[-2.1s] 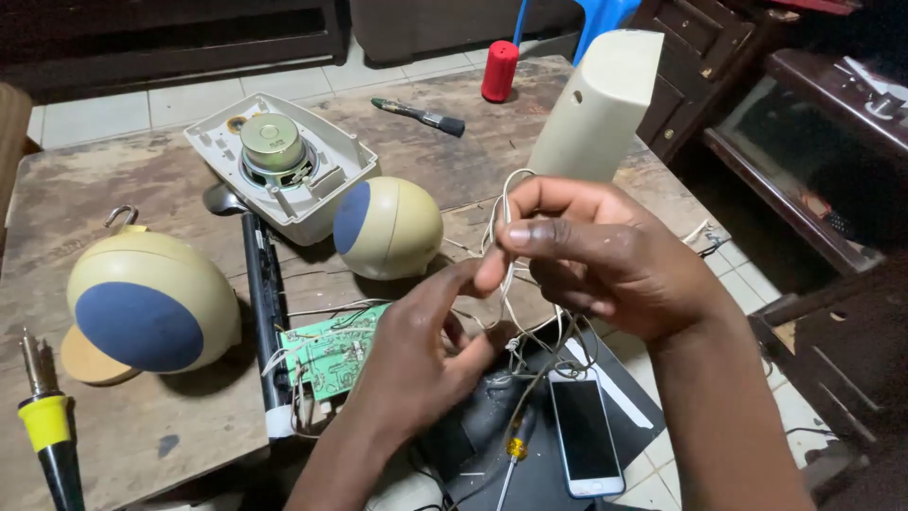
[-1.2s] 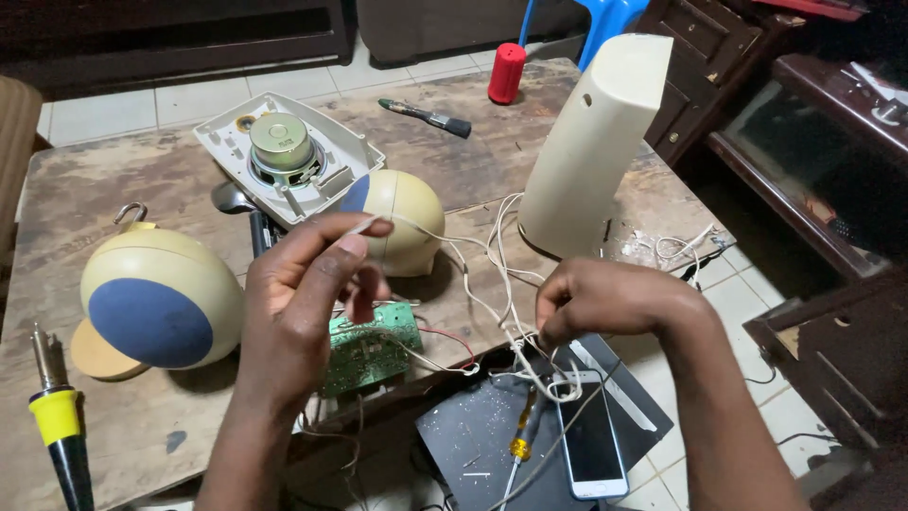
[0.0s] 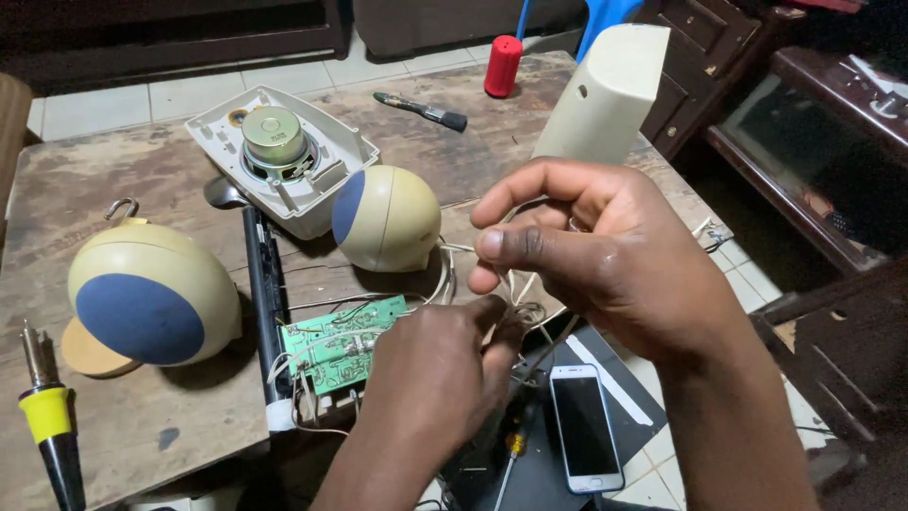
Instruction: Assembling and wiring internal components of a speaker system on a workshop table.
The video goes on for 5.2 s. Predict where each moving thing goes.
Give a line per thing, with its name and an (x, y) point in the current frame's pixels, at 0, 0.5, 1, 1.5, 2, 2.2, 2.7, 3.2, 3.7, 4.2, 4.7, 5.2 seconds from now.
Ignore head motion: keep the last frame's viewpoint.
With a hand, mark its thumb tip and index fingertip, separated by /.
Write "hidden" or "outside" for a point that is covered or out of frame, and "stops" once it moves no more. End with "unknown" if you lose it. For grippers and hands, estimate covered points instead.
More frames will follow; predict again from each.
tangled white speaker cable: (508, 291) (429, 260) (432, 267) (446, 263) (443, 255) (447, 264) (445, 262) (449, 269) (475, 269) (514, 295) (438, 264) (496, 298)
left hand: (508, 339)/(500, 339) (415, 243)/(456, 255) (412, 241)/(432, 230) (439, 255)/(447, 252) (418, 246)/(432, 240) (430, 252)/(453, 253) (425, 245)/(434, 253) (413, 260)/(445, 240) (403, 272)/(447, 258) (488, 306)/(498, 315) (378, 271)/(408, 288) (464, 308)/(472, 318)
right hand: (484, 252)/(479, 220) (502, 285)/(515, 302) (524, 281)/(529, 272) (470, 262)/(469, 256) (483, 267)/(478, 229) (459, 265)/(450, 240) (478, 299)/(484, 292) (505, 242)/(495, 214) (597, 146)/(606, 137) (690, 93)/(649, 94) (849, 134)/outside (746, 80)/(721, 69)

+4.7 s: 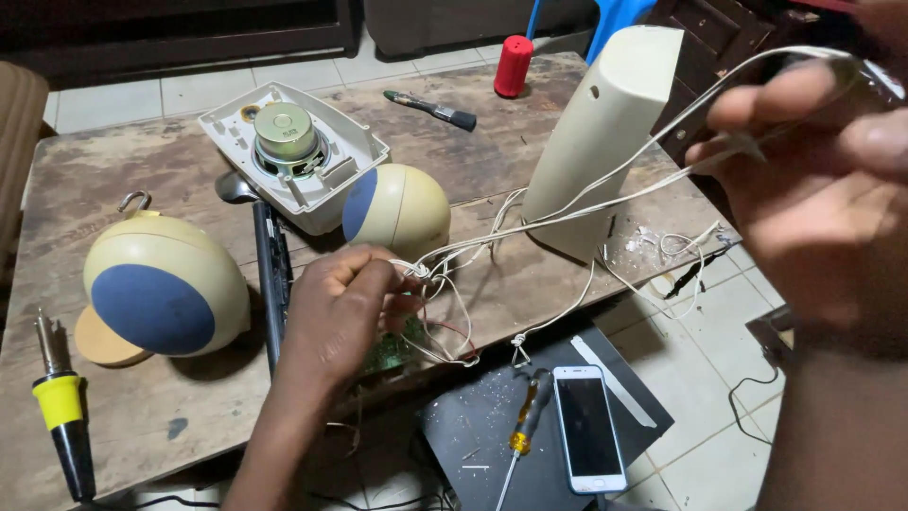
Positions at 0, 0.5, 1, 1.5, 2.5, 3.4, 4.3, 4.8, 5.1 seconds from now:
tangled white speaker cable: (447, 263) (504, 298) (494, 262) (533, 228) (553, 249) (547, 234) (547, 210) (536, 228) (531, 229)
left hand: (386, 269)/(416, 287) (472, 307)/(479, 317) (468, 206)/(402, 215) (478, 271)/(503, 235) (529, 259)/(531, 246) (371, 330)/(367, 342) (535, 310)/(519, 302) (563, 348)/(533, 378) (586, 367)/(564, 399)
right hand: (864, 141)/(862, 4) (760, 84)/(735, 73) (536, 202)/(485, 173) (567, 224)/(514, 197) (650, 199)/(592, 171) (625, 137)/(594, 154) (565, 160)/(542, 161) (559, 163)/(525, 165) (559, 159)/(522, 163)

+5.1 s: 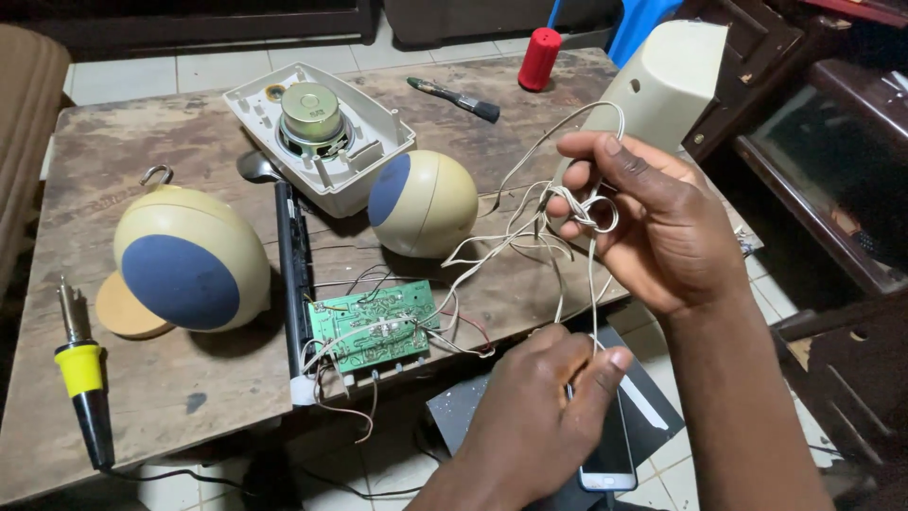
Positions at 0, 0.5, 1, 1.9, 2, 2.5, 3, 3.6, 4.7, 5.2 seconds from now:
tangled white speaker cable: (567, 216) (556, 223) (563, 225) (530, 232) (522, 225) (524, 229) (518, 236) (536, 239) (527, 213) (548, 221)
left hand: (615, 357)/(589, 389) (617, 459)/(606, 418) unknown
right hand: (605, 145)/(563, 148) (633, 126)/(602, 125) (642, 128)/(609, 130) (556, 190)/(526, 194) (545, 214)/(531, 204) (570, 231)/(547, 213) (565, 228)/(563, 190) (567, 227)/(600, 211) (556, 213)/(554, 195) (608, 180)/(616, 154)

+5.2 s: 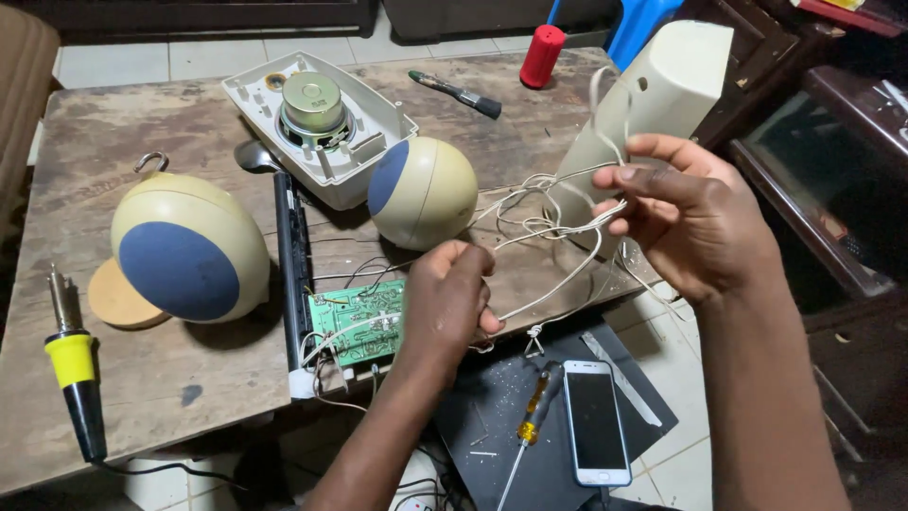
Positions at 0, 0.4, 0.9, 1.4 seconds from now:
tangled white speaker cable: (556, 220) (556, 215) (536, 219) (539, 256)
left hand: (483, 255)/(489, 273) (466, 230)/(469, 238) (430, 223)/(435, 236) (501, 265)/(496, 287)
right hand: (618, 180)/(626, 154) (639, 171)/(648, 140) (796, 104)/(753, 113) (415, 411)/(430, 422)

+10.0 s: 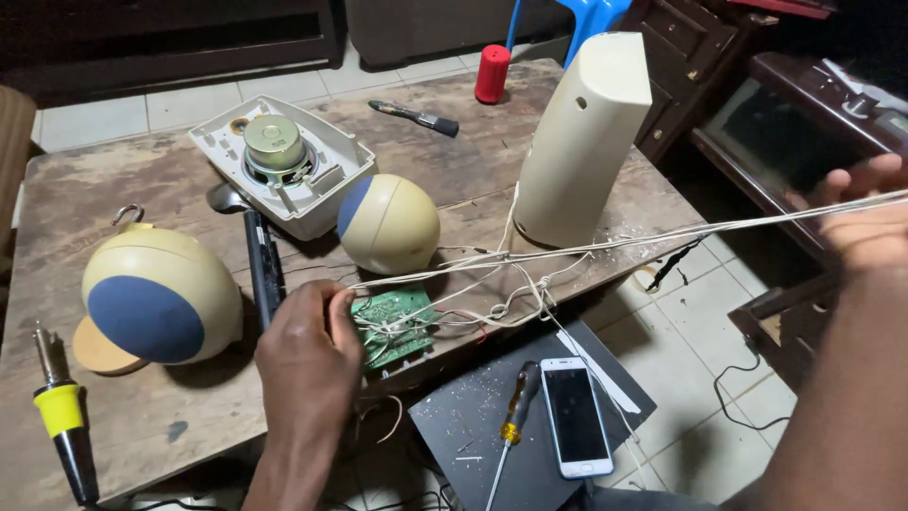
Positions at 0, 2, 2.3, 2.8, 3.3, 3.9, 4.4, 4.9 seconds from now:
tangled white speaker cable: (490, 270) (483, 304) (465, 313) (473, 313) (467, 312) (482, 302) (495, 311) (496, 314)
left hand: (346, 299)/(344, 288) (434, 305)/(449, 291) (435, 312)/(458, 292) (445, 313)/(446, 293) (403, 282)/(406, 266) (403, 297)/(407, 275) (401, 300)/(422, 282) (474, 355)/(475, 352)
right hand: outside/(897, 164) (796, 195)/(799, 162) (480, 346)/(485, 330) (479, 331)/(468, 317) (487, 386)/(497, 373) (711, 294)/(649, 330) (656, 301)/(649, 339) (554, 255)/(537, 260)

